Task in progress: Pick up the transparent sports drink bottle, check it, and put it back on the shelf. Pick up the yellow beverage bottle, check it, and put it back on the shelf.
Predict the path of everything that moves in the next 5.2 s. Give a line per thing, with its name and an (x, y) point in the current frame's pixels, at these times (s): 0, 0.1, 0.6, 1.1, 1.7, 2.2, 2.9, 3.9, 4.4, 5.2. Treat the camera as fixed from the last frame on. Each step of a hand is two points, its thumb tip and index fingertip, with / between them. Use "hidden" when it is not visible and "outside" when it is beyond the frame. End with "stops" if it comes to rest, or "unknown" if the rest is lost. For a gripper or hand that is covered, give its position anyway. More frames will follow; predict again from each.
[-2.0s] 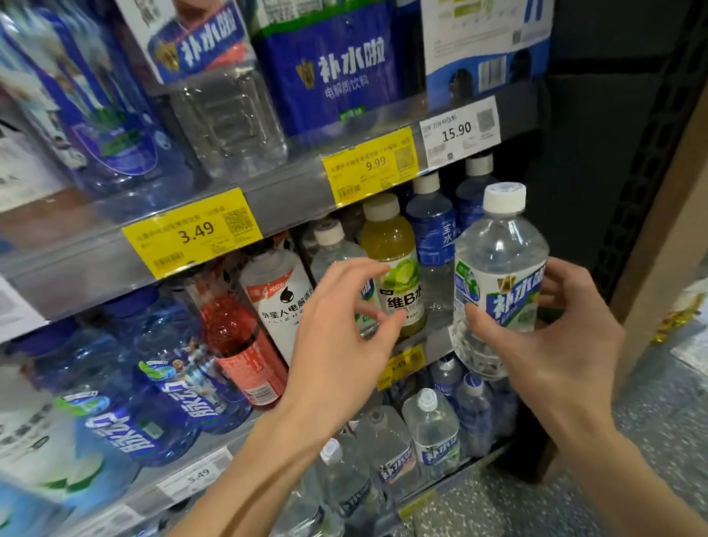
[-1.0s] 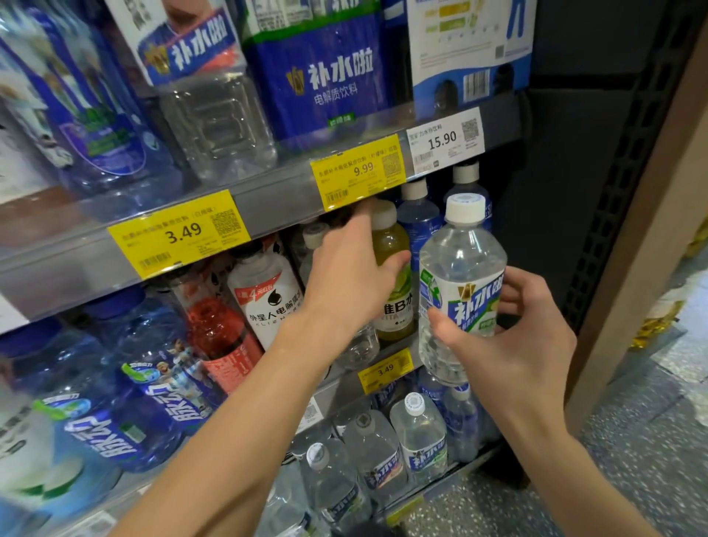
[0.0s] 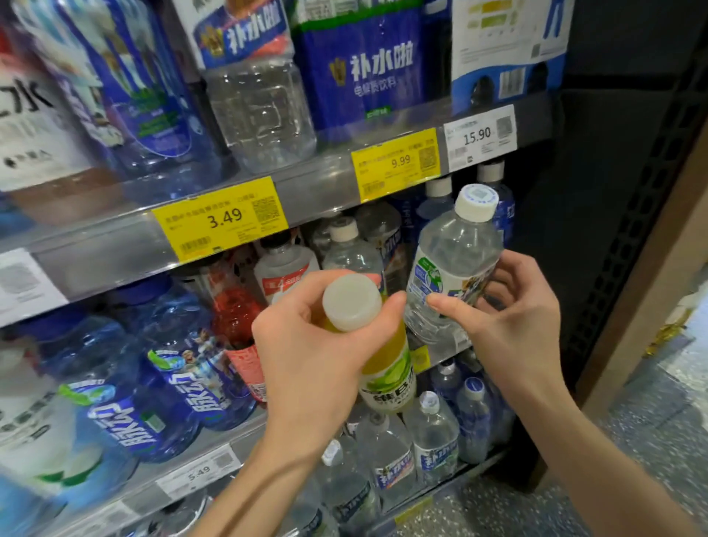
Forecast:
clear sports drink bottle with white cap: (451, 266) (435, 266) (408, 271) (400, 276) (400, 276) (400, 276) hidden hidden hidden hidden
yellow vitamin drink bottle: (376, 349) (361, 350) (305, 367) (297, 368) (227, 418) outside outside outside outside outside
left hand: (409, 297)/(379, 283) (388, 296)/(359, 282) (330, 308)/(303, 297) (309, 307)/(290, 291) (219, 510)/(205, 388) outside unknown
right hand: (430, 300)/(477, 256) (414, 300)/(461, 259) (388, 284)/(432, 251) (326, 342)/(337, 294) (163, 527)/(171, 403) outside unknown

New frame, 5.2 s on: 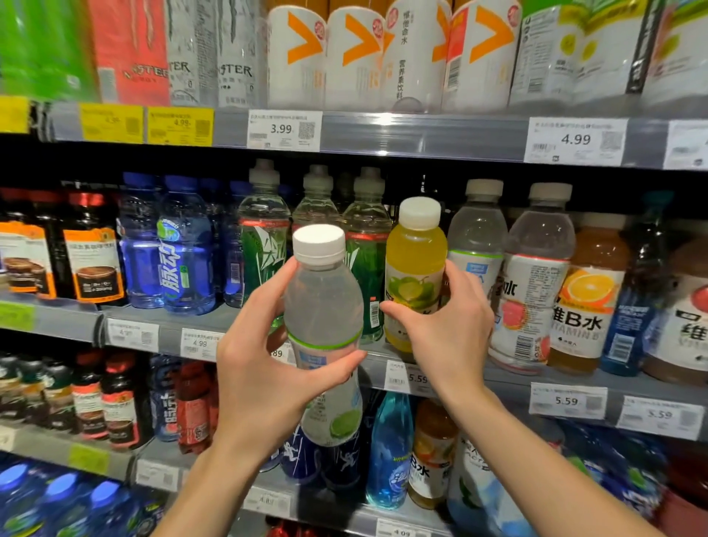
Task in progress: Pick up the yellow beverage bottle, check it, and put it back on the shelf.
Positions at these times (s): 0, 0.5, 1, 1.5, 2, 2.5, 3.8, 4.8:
cloudy white bottle with lime label and white cap: (326, 332) (331, 348) (343, 351) (400, 362) (401, 454) outside outside outside
left hand: (360, 357)/(299, 258) (368, 371)/(312, 268) (384, 367)/(327, 266) (455, 392)/(386, 271) (440, 509)/(395, 420) outside/(339, 505) outside/(218, 525) outside
right hand: (380, 300)/(428, 258) (389, 292)/(437, 260) (401, 318)/(412, 283) (391, 431)/(402, 367) outside/(413, 462) outside outside/(267, 526) outside

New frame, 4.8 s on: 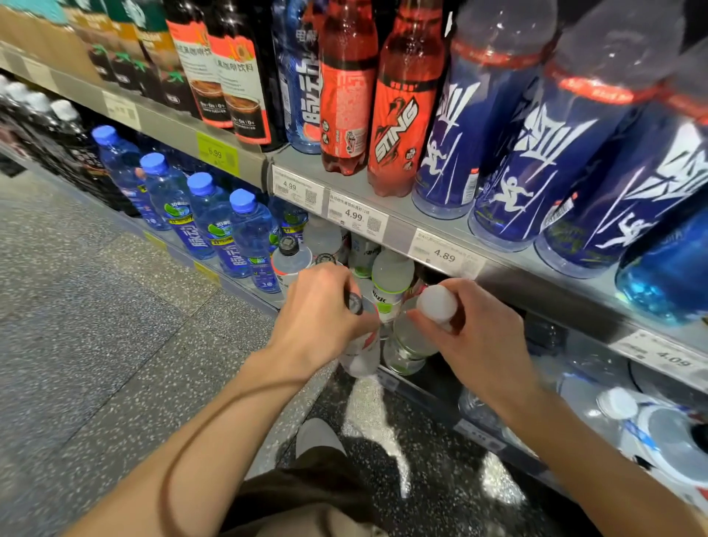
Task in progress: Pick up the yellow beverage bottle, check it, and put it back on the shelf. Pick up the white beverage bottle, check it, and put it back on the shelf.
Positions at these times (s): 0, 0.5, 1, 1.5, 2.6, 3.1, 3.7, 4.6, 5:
cloudy white bottle with lime label and white cap: (418, 330) (381, 315) (362, 311) stops
white bottle with black cap and red-striped label: (358, 338) (320, 346) (313, 345) (326, 337) outside hidden hidden hidden hidden
left hand: (372, 315)/(352, 300) (337, 325)/(313, 313) (330, 324)/(308, 313) (345, 314)/(327, 306) outside outside unknown
right hand: (405, 314)/(431, 298) (371, 308)/(392, 291) (346, 291)/(375, 283) (371, 325)/(376, 275) outside unknown

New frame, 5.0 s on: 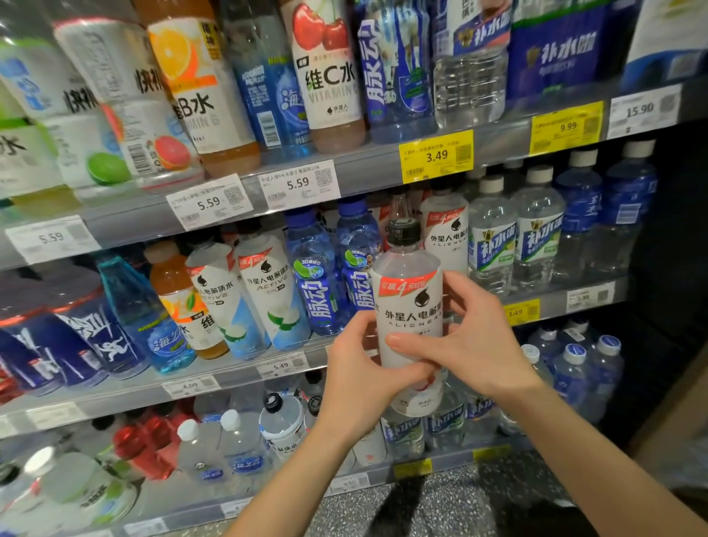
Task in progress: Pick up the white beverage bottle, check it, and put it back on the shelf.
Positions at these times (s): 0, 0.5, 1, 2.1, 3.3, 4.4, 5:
white bottle with black cap and red-striped label: (408, 316) (421, 304) (424, 306) (407, 308) (375, 293) (305, 282) (308, 275)
blue water bottle with blue cap: (314, 275) (314, 275) (314, 275) (319, 275) (282, 330) (248, 359) (254, 336)
left hand: (431, 373)/(403, 322) (388, 368)/(362, 316) (308, 287)/(273, 239) (330, 269)/(299, 249) (294, 322)/(269, 277) (254, 350)/(230, 308) (259, 320)/(234, 282)
right hand: (393, 346)/(408, 287) (402, 328)/(421, 279) (403, 325)/(423, 278) (386, 328)/(407, 282) (359, 317)/(380, 277) (287, 303)/(310, 250) (290, 283)/(321, 252)

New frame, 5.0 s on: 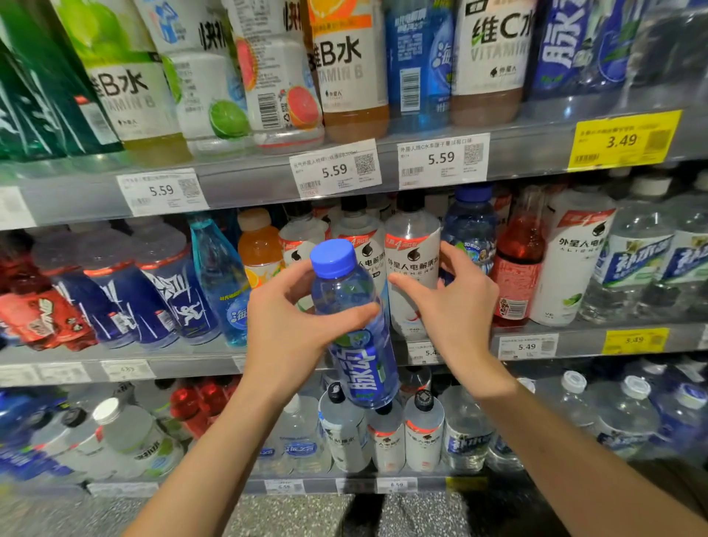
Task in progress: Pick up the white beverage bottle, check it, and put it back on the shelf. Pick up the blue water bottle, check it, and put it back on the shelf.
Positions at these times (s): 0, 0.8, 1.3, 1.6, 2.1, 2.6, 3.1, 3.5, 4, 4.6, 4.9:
blue water bottle with blue cap: (354, 327) (339, 307) (328, 324) (273, 340) (134, 317) (34, 332) outside (17, 331) outside outside outside
red Sting bottle with black cap: (11, 300) (11, 300) (11, 300) (11, 300) (11, 300) (11, 300) (11, 300) (26, 304) outside outside outside
left hand: (373, 312)/(350, 265) (355, 288)/(331, 246) (345, 319)/(317, 251) (266, 395)/(229, 266) (134, 379)/(108, 305) (51, 378)/(24, 313) outside outside outside outside outside
right hand: (392, 272)/(427, 242) (408, 270)/(438, 247) (312, 382)/(322, 287) (238, 408)/(254, 312) (67, 382)/(85, 301) outside outside outside outside outside outside

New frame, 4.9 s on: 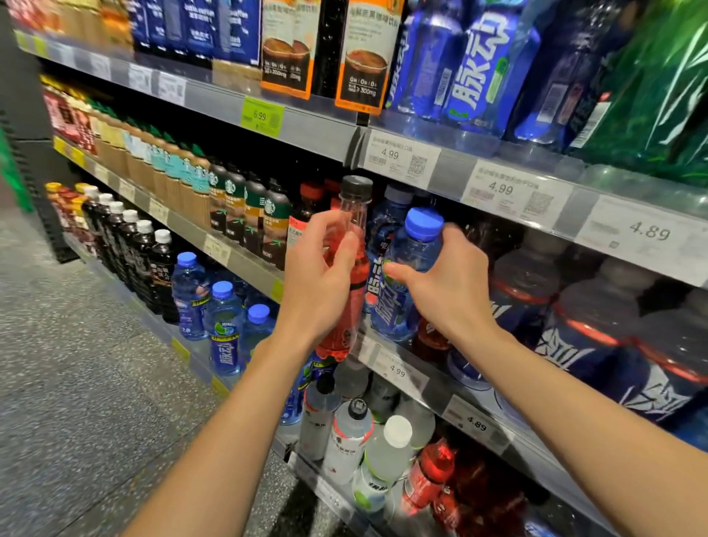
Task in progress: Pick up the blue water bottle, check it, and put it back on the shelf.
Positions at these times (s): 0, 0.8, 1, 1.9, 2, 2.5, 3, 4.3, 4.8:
red Sting bottle with black cap: (348, 277) (371, 297) (382, 309) (527, 488) (524, 501) (507, 534) outside outside outside
left hand: (350, 234)/(355, 223) (382, 252)/(387, 239) (396, 265)/(404, 253) (498, 491)/(503, 443) (499, 518)/(503, 467) outside/(485, 503) outside/(495, 535) outside/(516, 534) (520, 477)/(493, 433)
right hand: (383, 263)/(420, 246) (432, 243)/(429, 238) (435, 258)/(424, 232) (511, 472)/(534, 445) (514, 488)/(539, 470) (506, 527)/(525, 524) outside/(516, 520) outside/(535, 489) (546, 502)/(553, 420)

